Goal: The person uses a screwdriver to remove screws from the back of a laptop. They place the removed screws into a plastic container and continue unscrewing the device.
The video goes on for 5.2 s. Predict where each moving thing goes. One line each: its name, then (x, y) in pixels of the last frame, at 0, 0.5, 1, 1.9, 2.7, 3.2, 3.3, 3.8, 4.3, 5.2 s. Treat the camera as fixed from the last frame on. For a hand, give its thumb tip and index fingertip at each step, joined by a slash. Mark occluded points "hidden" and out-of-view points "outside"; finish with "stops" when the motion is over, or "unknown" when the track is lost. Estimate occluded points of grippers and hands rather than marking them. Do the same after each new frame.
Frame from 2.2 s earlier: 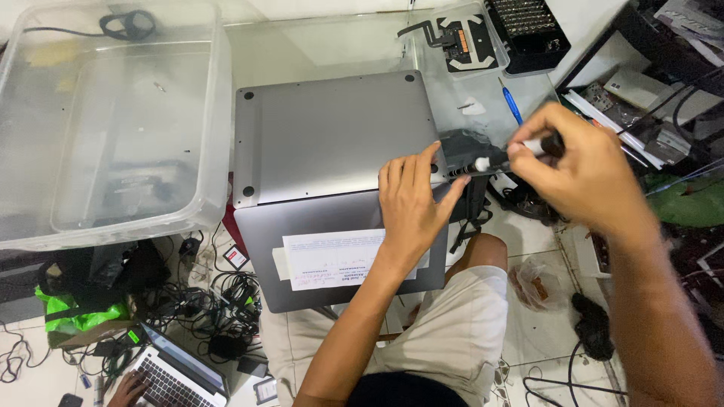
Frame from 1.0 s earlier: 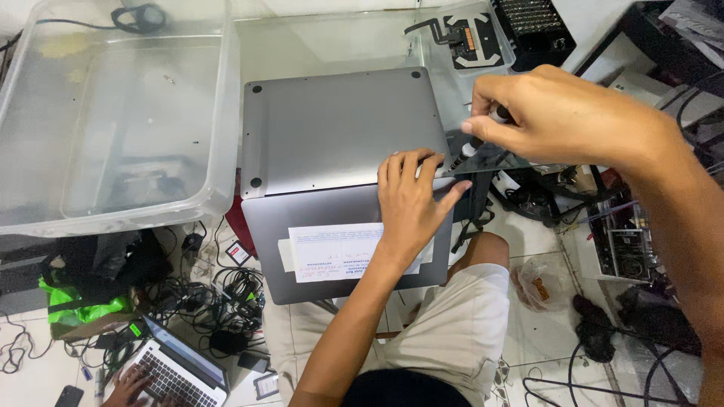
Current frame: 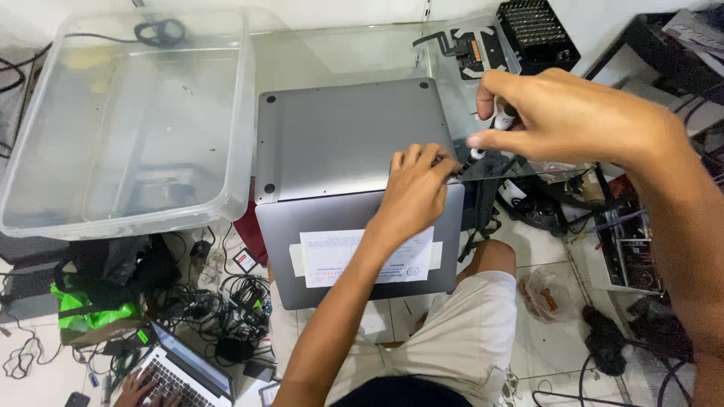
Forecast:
black and white precision screwdriver: (488, 139) (489, 139) (490, 142) (496, 142) (541, 127) (339, 125) (306, 126) (350, 131) (339, 154) (327, 157)
left hand: (435, 181)/(456, 171) (443, 168)/(455, 178) (451, 173)/(456, 175) (458, 178)/(453, 171) (451, 165)/(448, 166) (170, 156)/(172, 159) (174, 149)/(177, 153) (227, 150)/(238, 146) (290, 192)/(324, 173) (285, 195)/(314, 175)
right hand: (476, 148)/(494, 119) (491, 142)/(486, 122) (470, 128)/(490, 117) (483, 120)/(501, 122) (563, 113)/(561, 106) (368, 114)/(361, 117) (330, 112)/(325, 116) (368, 114)/(376, 111) (341, 144)/(342, 134) (326, 153)/(327, 142)

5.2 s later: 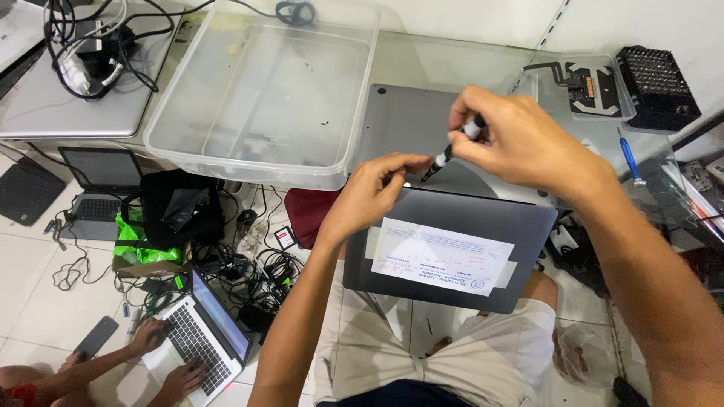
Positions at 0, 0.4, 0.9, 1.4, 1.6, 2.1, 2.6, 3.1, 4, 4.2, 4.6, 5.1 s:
black and white precision screwdriver: (454, 147) (444, 141) (441, 149) (438, 148) (433, 154) (435, 147) (439, 144) (440, 146) (446, 146) (445, 146) (445, 151) (450, 145)
left hand: (398, 174)/(429, 162) (396, 182)/(425, 169) (400, 180)/(421, 174) (407, 177)/(425, 150) (412, 181)/(425, 153) (398, 188)/(421, 169) (410, 191)/(418, 177) (405, 185)/(418, 178) (414, 181)/(421, 179) (408, 180)/(421, 178) (404, 180)/(419, 180) (418, 186)/(419, 181)
right hand: (455, 143)/(457, 133) (441, 140)/(453, 130) (438, 154)/(448, 151) (432, 160)/(428, 141) (426, 139)/(437, 135) (408, 151)/(437, 135) (424, 158)/(428, 127) (441, 157)/(427, 127) (426, 160)/(439, 132) (442, 153)/(442, 130) (432, 145)/(443, 136) (453, 138)/(454, 130)

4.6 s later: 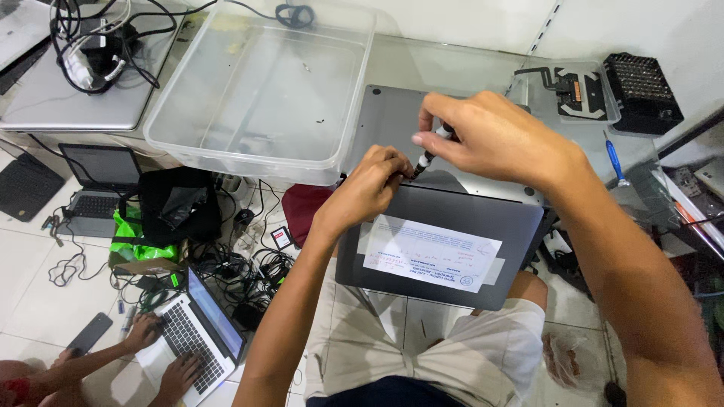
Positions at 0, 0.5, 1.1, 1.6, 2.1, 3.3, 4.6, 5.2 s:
black and white precision screwdriver: (432, 147) (437, 141) (475, 91) (434, 87) (406, 117) (356, 129) (346, 138) (342, 143)
left hand: (396, 177)/(410, 178) (409, 183)/(410, 178) (355, 120)/(342, 125) (327, 105)/(323, 98) (331, 160)/(336, 136) (333, 188)/(352, 160) (334, 180)/(349, 161) (332, 183)/(346, 158)
right hand: (420, 142)/(431, 133) (439, 135)/(441, 128) (487, 67)/(496, 66) (445, 68)/(450, 68) (406, 106)/(413, 97) (348, 123)/(348, 113) (345, 136)/(341, 133) (324, 128)/(331, 124)

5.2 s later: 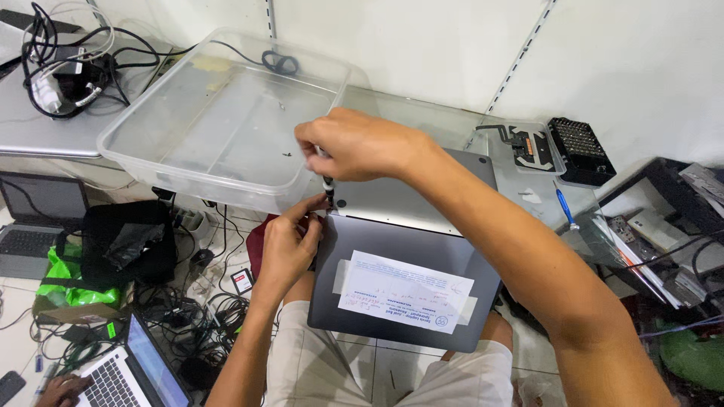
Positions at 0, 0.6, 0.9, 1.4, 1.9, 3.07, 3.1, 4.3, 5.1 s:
black and white precision screwdriver: (327, 179) (324, 176) (325, 177) (326, 171) (325, 169) (327, 166) (326, 165) (377, 124) (332, 97)
left hand: (311, 219)/(326, 194) (310, 219)/(325, 196) (311, 219)/(326, 195) (313, 218)/(326, 195) (328, 212)/(329, 206) (328, 209)/(329, 206) (328, 209)/(329, 206) (269, 123)/(268, 129) (282, 141)/(288, 140)
right hand: (311, 163)/(317, 160) (307, 157)/(318, 153) (310, 154)/(322, 154) (320, 172)/(314, 157) (324, 170)/(311, 156) (325, 166)/(318, 149) (328, 171)/(315, 148) (376, 109)/(385, 109) (329, 81)/(335, 80)

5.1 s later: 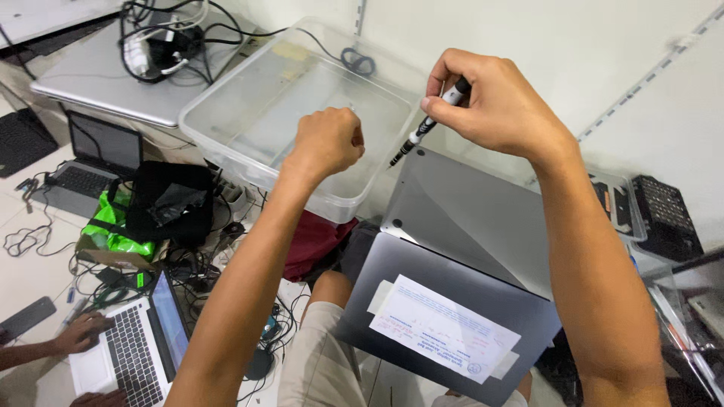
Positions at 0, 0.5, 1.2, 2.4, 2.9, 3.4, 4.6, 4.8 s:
black and white precision screwdriver: (429, 122) (439, 137) (424, 138) (416, 139) (418, 140) (424, 139) (412, 140) (413, 140)
left hand: (351, 147)/(356, 147) (398, 195)/(417, 171) (387, 197)/(409, 163) (383, 201)/(405, 165) (382, 201)/(405, 162) (384, 200)/(408, 163) (383, 200)/(399, 164) (383, 198)/(399, 163)
right hand: (431, 105)/(437, 105) (434, 122)/(444, 116) (418, 124)/(431, 122) (408, 125)/(422, 124) (420, 123)/(420, 124) (423, 120)/(431, 122) (391, 120)/(415, 123) (414, 132)/(409, 122)

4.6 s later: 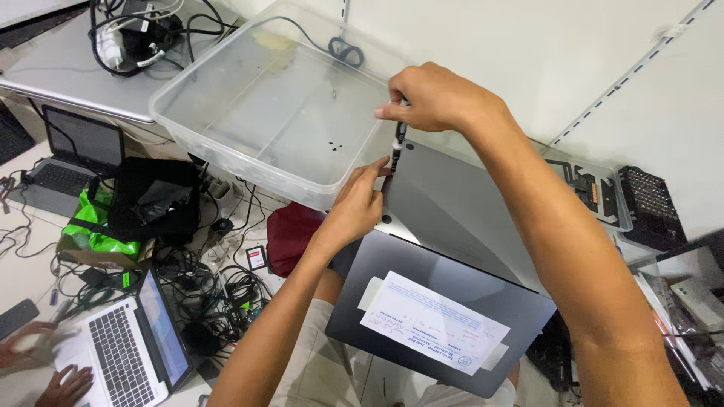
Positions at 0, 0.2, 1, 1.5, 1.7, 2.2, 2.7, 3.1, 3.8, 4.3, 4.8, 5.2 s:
black and white precision screwdriver: (399, 135) (401, 135) (403, 134) (406, 132) (406, 133) (406, 134) (405, 131) (415, 136) (455, 96) (380, 94) (462, 89) (446, 102)
left hand: (371, 196)/(387, 159) (372, 193)/(387, 158) (370, 185)/(390, 170) (367, 182)/(391, 172) (367, 183)/(390, 173) (373, 181)/(391, 175) (391, 176)/(390, 173) (389, 174)/(386, 170) (342, 111)/(325, 129) (297, 134)/(290, 140) (408, 129)/(418, 126) (396, 149)/(418, 125)
right hand: (378, 114)/(402, 116) (401, 126)/(397, 116) (409, 127)/(396, 113) (388, 107)/(409, 116) (387, 125)/(406, 114) (406, 133)/(404, 117) (407, 135)/(402, 113) (411, 120)/(417, 117) (467, 71)/(468, 77) (386, 68)/(389, 74) (479, 68)/(473, 70) (456, 85)/(452, 86)

